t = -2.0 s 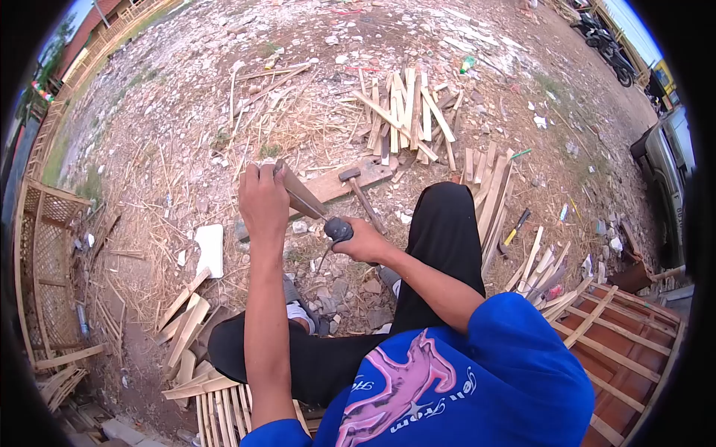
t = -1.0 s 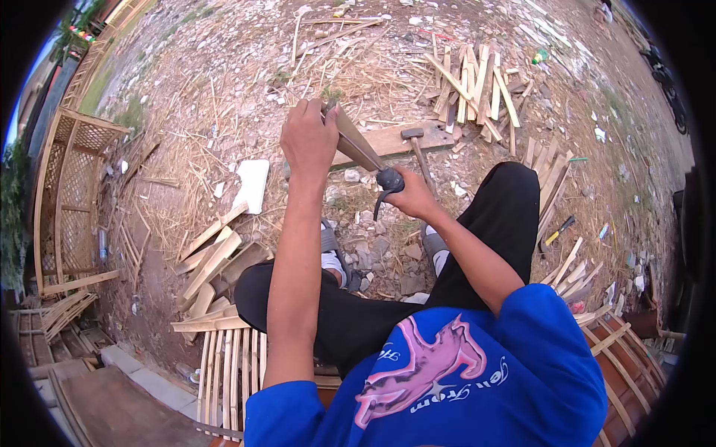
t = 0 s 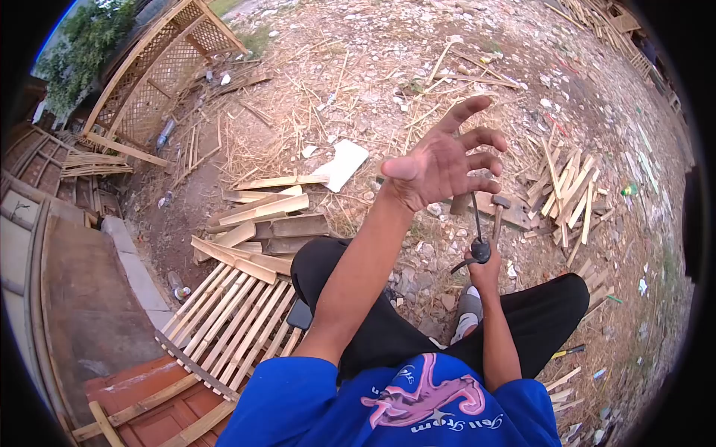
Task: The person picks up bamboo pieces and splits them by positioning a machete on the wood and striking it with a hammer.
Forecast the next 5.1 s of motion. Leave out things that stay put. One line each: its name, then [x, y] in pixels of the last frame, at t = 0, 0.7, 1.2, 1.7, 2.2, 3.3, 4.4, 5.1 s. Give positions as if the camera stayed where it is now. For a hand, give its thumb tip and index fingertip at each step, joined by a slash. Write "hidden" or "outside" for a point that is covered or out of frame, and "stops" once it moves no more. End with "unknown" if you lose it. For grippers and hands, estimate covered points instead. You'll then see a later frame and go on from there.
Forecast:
machete with black handle: [478, 227] [533, 148] [469, 156] [489, 128] [569, 107] [492, 174] [484, 182] [462, 209]
narrow bamboo piece: [461, 201] [504, 114] [458, 145] [463, 120] [513, 88] [490, 141] [485, 139] [466, 173]
left hand: [371, 172]/[484, 98] [395, 92]/[385, 73] [367, 85]/[368, 89] [333, 86]/[334, 83] [350, 84]/[353, 83] [362, 81]/[368, 83] [359, 80]/[362, 79] [477, 151]/[472, 122]
right hand: [468, 251]/[475, 248] [508, 192]/[520, 187] [466, 193]/[476, 184] [478, 168]/[487, 162] [537, 144]/[544, 148] [479, 201]/[486, 197] [473, 205]/[481, 200] [455, 235]/[465, 223]

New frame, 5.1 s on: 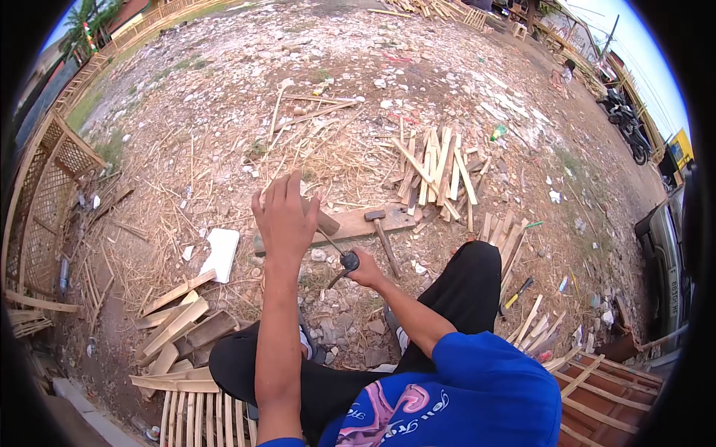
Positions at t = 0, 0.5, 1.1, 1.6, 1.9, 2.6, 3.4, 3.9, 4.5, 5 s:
machete with black handle: [337, 247] [333, 239] [323, 232] [334, 228] [340, 238] [360, 152] [346, 184] [350, 227] [353, 270] [350, 276]
narrow bamboo piece: [320, 218] [305, 209] [299, 200] [308, 193] [312, 198] [330, 115] [319, 134] [324, 169] [274, 198] [274, 198]
left hand: [312, 198]/[297, 175] [283, 193]/[271, 186] [266, 166]/[254, 161] [281, 160]/[268, 155] [296, 166]/[281, 157] [140, 190]/[142, 183] [218, 172]/[211, 163] [223, 179]/[215, 170] [218, 172]/[210, 161] [121, 242]/[122, 220]
right hand: [343, 273]/[346, 257] [342, 264]/[345, 253] [333, 252]/[339, 240] [346, 248]/[350, 237] [343, 259]/[347, 246] [340, 204]/[347, 198] [341, 223]/[345, 215] [348, 258]/[355, 256] [363, 306]/[372, 294] [333, 233]/[338, 222]

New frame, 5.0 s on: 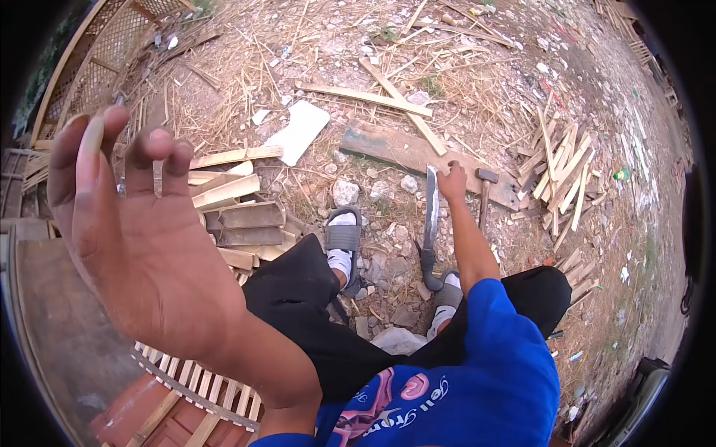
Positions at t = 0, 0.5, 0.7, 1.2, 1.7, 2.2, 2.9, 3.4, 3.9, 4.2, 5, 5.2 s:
narrow bamboo piece: [403, 106] [403, 106] [398, 73] [474, 94] [599, 308] [580, 345] [577, 344] hidden hidden hidden hidden hidden
thin bamboo strip: [364, 97] [364, 97] [364, 97] [364, 97] [364, 97] [364, 97] [364, 97] [364, 97] [359, 90] [356, 96] [530, 158] [586, 277]
left hand: [68, 202]/[91, 123] [343, 245]/[314, 180] [353, 246]/[326, 172] [389, 272]/[372, 197] [445, 294]/[445, 221] [493, 288]/[503, 224] [427, 295]/[432, 227] [260, 279]/[263, 222] [306, 264]/[313, 202] [350, 257]/[357, 187] [424, 274]/[418, 205] [443, 277]/[450, 214]
right hand: [440, 173]/[451, 164] [415, 127]/[420, 105] [416, 131]/[424, 118] [480, 97]/[481, 98] [555, 300]/[563, 297] [540, 334]/[539, 342] [521, 323]/[533, 324] [534, 177]/[536, 166] [416, 110]/[417, 96] [414, 114]/[413, 103] [558, 218]/[553, 219] [553, 322]/[547, 318]

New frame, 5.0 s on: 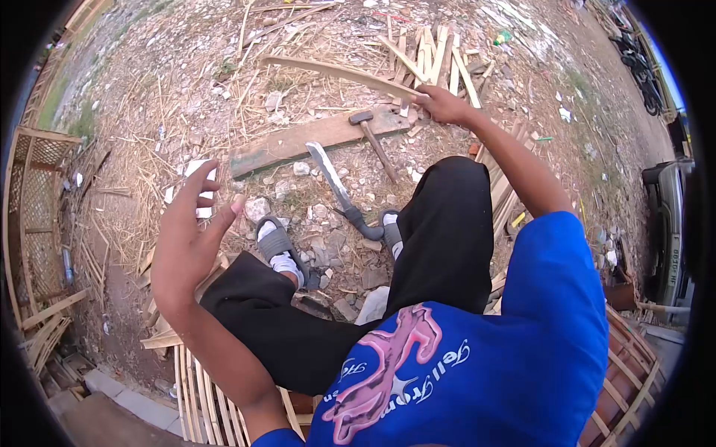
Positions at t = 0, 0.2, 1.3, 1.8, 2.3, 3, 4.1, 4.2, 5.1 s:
machete with black handle: [335, 184] [335, 184] [335, 184] [335, 184] [335, 184] [335, 184] [341, 137] [349, 94] [332, 69]
thin bamboo strip: [345, 74] [489, 125] hidden hidden hidden hidden hidden hidden hidden
wide curved bamboo section: [198, 273] [198, 273] [198, 273] [196, 277] [149, 248] [208, 148] [261, 119] [261, 115] [315, 89]
left hand: [238, 205]/[212, 166] [255, 198]/[235, 155] [174, 230]/[164, 217] [218, 273]/[195, 247] [163, 253]/[131, 241] [174, 99]/[131, 116] [270, 95]/[246, 75] [267, 92]/[248, 80] [316, 68]/[295, 61]
right hand: [413, 99]/[416, 103] [500, 188]/[495, 190] [421, 95]/[416, 85] [380, 165]/[378, 155] [409, 159]/[409, 149] [349, 137]/[348, 124] [345, 180]/[352, 176] [350, 158]/[358, 151] [340, 143]/[343, 126]

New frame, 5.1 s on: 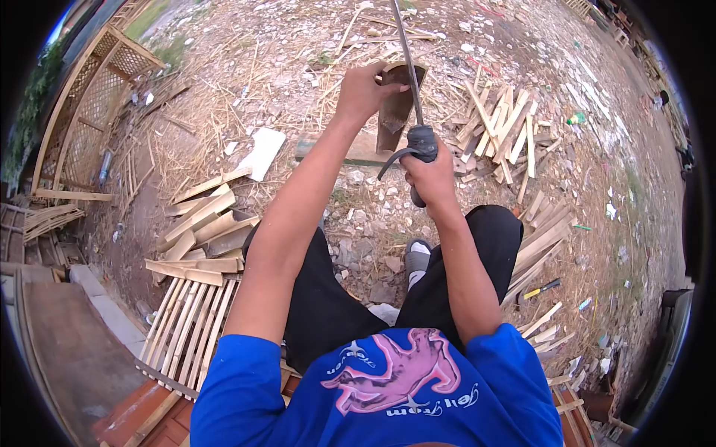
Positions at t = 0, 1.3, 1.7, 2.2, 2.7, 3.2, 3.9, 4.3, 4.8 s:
machete with black handle: [415, 95] [405, 104] [411, 102] [401, 100] [402, 101] [400, 103] [428, 102] [418, 104] [419, 98]
wide curved bamboo section: [396, 106] [398, 110] [394, 110] [390, 110] [390, 111] [390, 113] [402, 112] [397, 116] [413, 106]
left hand: [403, 90]/[388, 78] [391, 95]/[376, 90] [393, 93]/[379, 89] [387, 94]/[373, 90] [388, 96]/[373, 92] [387, 97]/[375, 94] [397, 115]/[377, 81] [410, 105]/[395, 94] [415, 100]/[402, 84]
right hand: [401, 155]/[409, 143] [393, 160]/[401, 147] [393, 160]/[402, 147] [388, 159]/[397, 147] [387, 159]/[395, 148] [385, 159]/[396, 148] [399, 148]/[406, 143] [397, 159]/[404, 150] [398, 152]/[410, 140]

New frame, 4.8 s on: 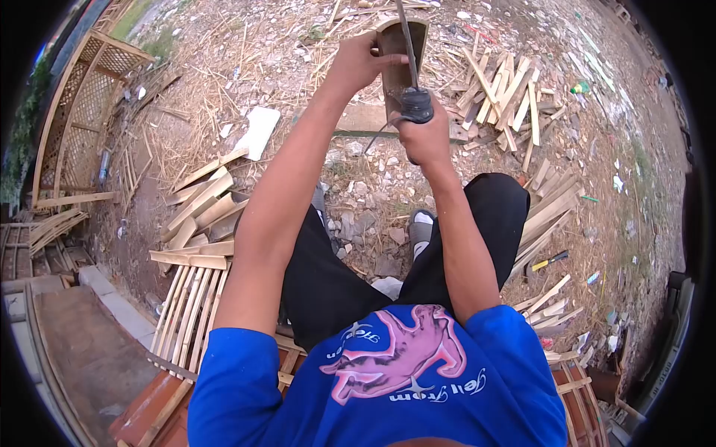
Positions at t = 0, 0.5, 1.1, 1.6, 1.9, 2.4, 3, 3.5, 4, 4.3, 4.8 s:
machete with black handle: [411, 61] [399, 67] [408, 69] [417, 53] [407, 61] [377, 65] [383, 67] [386, 59] [398, 40] [383, 72] [414, 21]
wide curved bamboo section: [401, 67] [394, 74] [398, 70] [389, 63] [380, 72] [364, 78] [370, 70] [369, 73] [377, 54] [378, 80] [361, 46]
left hand: [406, 63]/[392, 48] [400, 69]/[389, 62] [398, 79]/[385, 58] [391, 47]/[380, 43] [384, 63]/[370, 55] [372, 69]/[357, 60] [374, 90]/[358, 63] [374, 67]/[364, 56] [378, 32]/[367, 22] [352, 94]/[337, 64] [339, 90]/[335, 58]
right hand: [391, 117]/[403, 104] [385, 126]/[398, 111] [388, 120]/[399, 111] [394, 109]/[403, 104] [386, 114]/[394, 108] [364, 124]/[375, 116] [371, 124]/[381, 115] [370, 116]/[381, 110] [370, 95]/[384, 89] [374, 120]/[385, 110] [375, 73]/[391, 75]

